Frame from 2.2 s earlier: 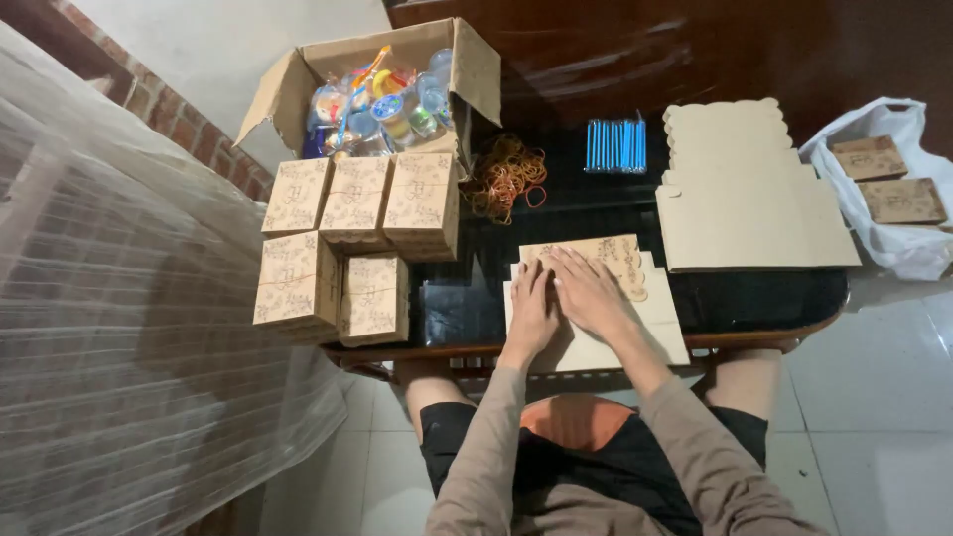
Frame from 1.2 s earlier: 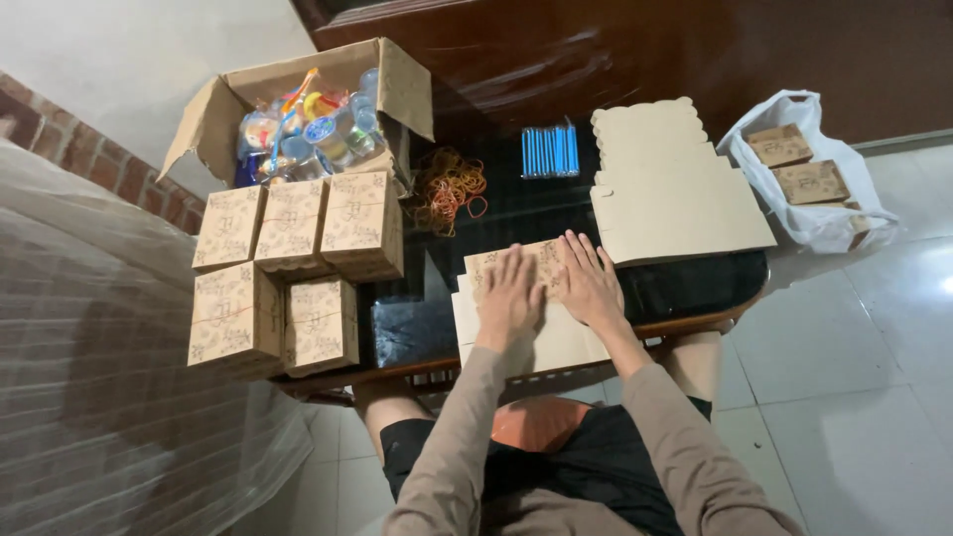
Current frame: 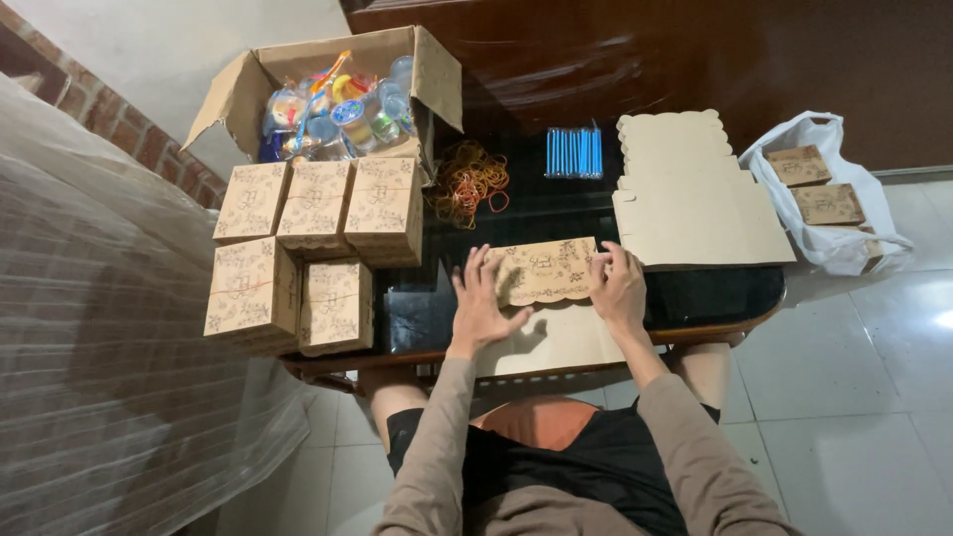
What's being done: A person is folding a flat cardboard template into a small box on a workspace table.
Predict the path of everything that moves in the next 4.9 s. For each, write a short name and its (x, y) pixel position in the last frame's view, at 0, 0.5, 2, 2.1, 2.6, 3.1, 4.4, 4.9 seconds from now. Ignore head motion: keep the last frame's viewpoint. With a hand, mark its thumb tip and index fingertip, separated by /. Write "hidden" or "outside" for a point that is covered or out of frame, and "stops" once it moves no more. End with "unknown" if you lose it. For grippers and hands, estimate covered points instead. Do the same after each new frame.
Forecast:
flat cardboard box template: (548, 304) (547, 304) (541, 277) (543, 277) (539, 260) (541, 257) (537, 258) (532, 259)
left hand: (533, 317)/(505, 258) (505, 274)/(492, 261) (508, 280)/(498, 252) (510, 280)/(500, 252) (557, 299)/(552, 267) (553, 293)/(552, 263) (573, 305)/(549, 262) (561, 301)/(550, 263)
right hand: (600, 260)/(600, 246) (615, 257)/(603, 274) (563, 290)/(581, 260) (568, 316)/(585, 284) (560, 301)/(576, 270) (581, 326)/(629, 303) (565, 332)/(604, 311) (533, 348)/(569, 306)

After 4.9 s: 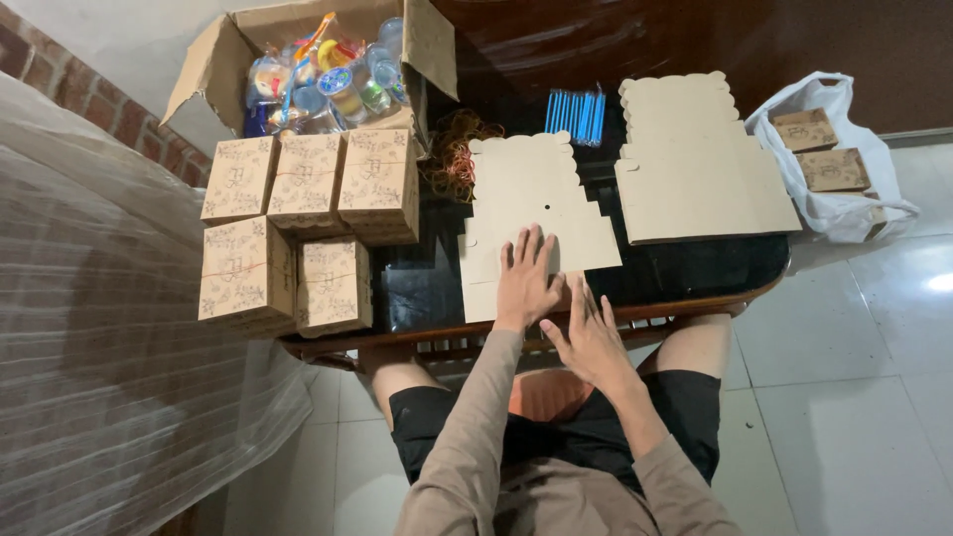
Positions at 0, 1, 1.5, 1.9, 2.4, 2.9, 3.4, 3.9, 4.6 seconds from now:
left hand: (564, 275)/(553, 236) (563, 278)/(552, 238) (564, 278)/(550, 234) (560, 276)/(555, 236) (553, 263)/(545, 265) (554, 268)/(535, 231) (554, 266)/(550, 236) stops
right hand: (538, 323)/(574, 280) (580, 317)/(608, 282) (567, 288)/(589, 262) (570, 306)/(558, 264) (576, 285)/(575, 254) (572, 289)/(572, 258) (556, 257)/(562, 231) (567, 298)/(573, 266) (587, 234)/(608, 214)

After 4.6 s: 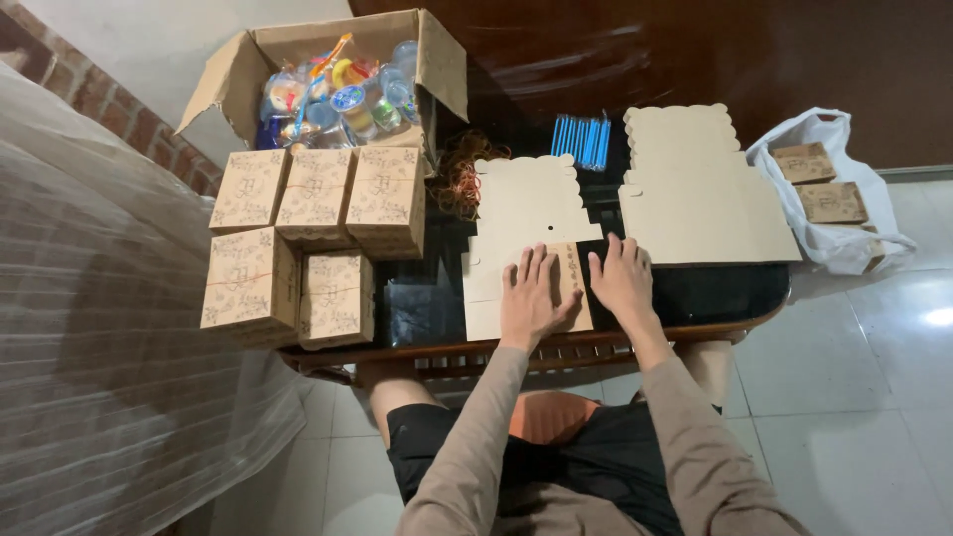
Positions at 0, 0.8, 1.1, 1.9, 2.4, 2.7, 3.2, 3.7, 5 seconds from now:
right hand: (591, 256)/(611, 237) (550, 262)/(554, 245) (544, 239)/(556, 221) (560, 238)/(569, 237) (554, 235)/(582, 205) (559, 228)/(563, 208) (560, 203)/(560, 187) (559, 193)/(557, 178) (557, 188)/(576, 169)

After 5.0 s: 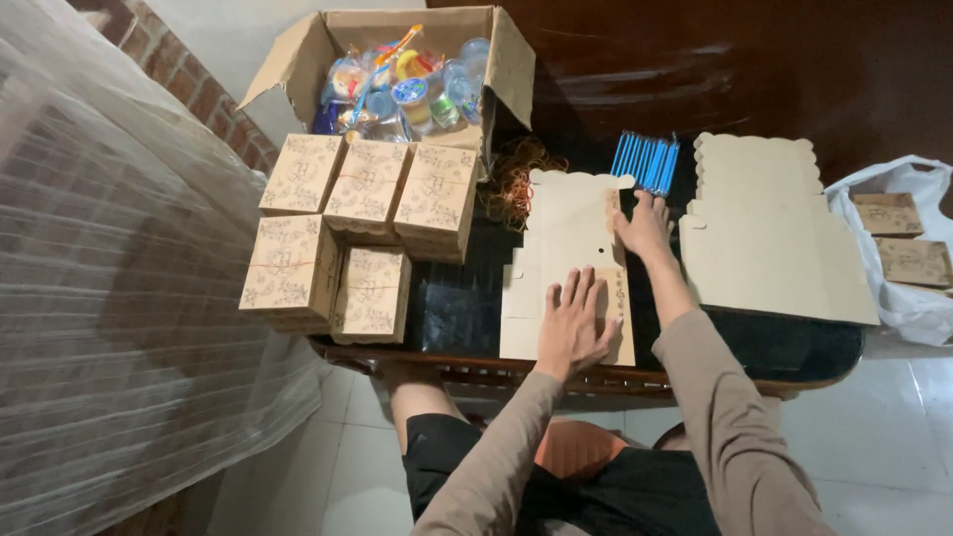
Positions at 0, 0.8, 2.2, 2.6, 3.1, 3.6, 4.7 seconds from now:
flat cardboard box template: (569, 266) (570, 269) (577, 274) (577, 276) (582, 277) (587, 276) (597, 279)
left hand: (618, 323)/(602, 281) (618, 322)/(602, 282) (598, 301)/(599, 282) (534, 286)/(528, 267) (535, 286)/(533, 267) (546, 286)/(546, 270) (594, 329)/(597, 308)
right hand: (614, 211)/(637, 194) (600, 207)/(618, 182) (623, 374)/(628, 362) (558, 370)/(557, 340) (587, 277)/(628, 246) (575, 260)/(609, 227) (594, 328)/(612, 286)

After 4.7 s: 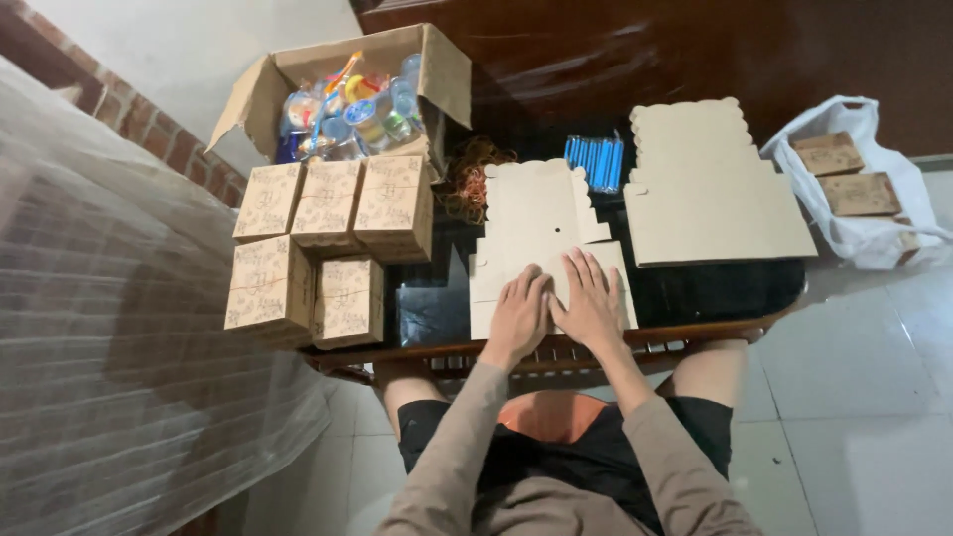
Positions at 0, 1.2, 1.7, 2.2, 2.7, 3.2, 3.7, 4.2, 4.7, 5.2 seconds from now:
left hand: (547, 297)/(549, 278) (508, 345)/(497, 322) (540, 352)/(533, 310) (543, 317)/(528, 289) (541, 370)/(531, 335) (506, 313)/(469, 293) (537, 314)/(504, 282) (547, 322)/(518, 288) (537, 316)/(512, 286) (539, 319)/(513, 287)
right hand: (550, 297)/(563, 257) (516, 304)/(567, 262) (536, 285)/(566, 264) (536, 301)/(560, 262) (539, 290)/(558, 261) (525, 291)/(530, 271) (529, 291)/(533, 264) (543, 289)/(538, 267) (542, 292)/(541, 282) (550, 282)/(542, 275)

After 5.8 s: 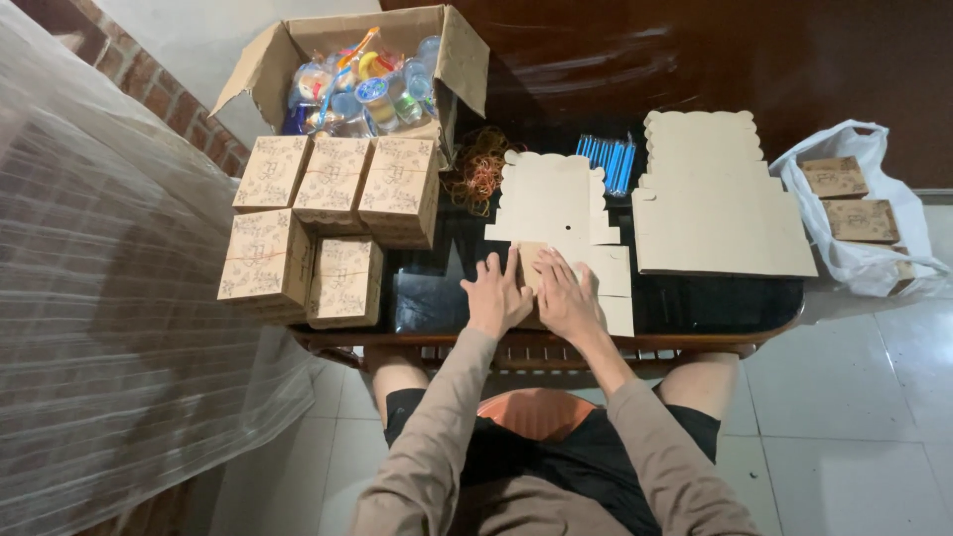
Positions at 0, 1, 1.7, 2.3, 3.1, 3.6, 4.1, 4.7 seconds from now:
left hand: (522, 293)/(513, 253) (535, 348)/(509, 313) (523, 335)/(509, 324) (512, 257)/(499, 254) (525, 266)/(522, 239) (524, 269)/(516, 253) (518, 267)/(513, 263) (506, 253)/(491, 223)
right hand: (540, 286)/(532, 267) (533, 288)/(532, 271) (525, 285)/(528, 257) (519, 284)/(528, 246) (521, 284)/(528, 232) (522, 285)/(528, 243) (525, 291)/(530, 243) (523, 285)/(533, 252)

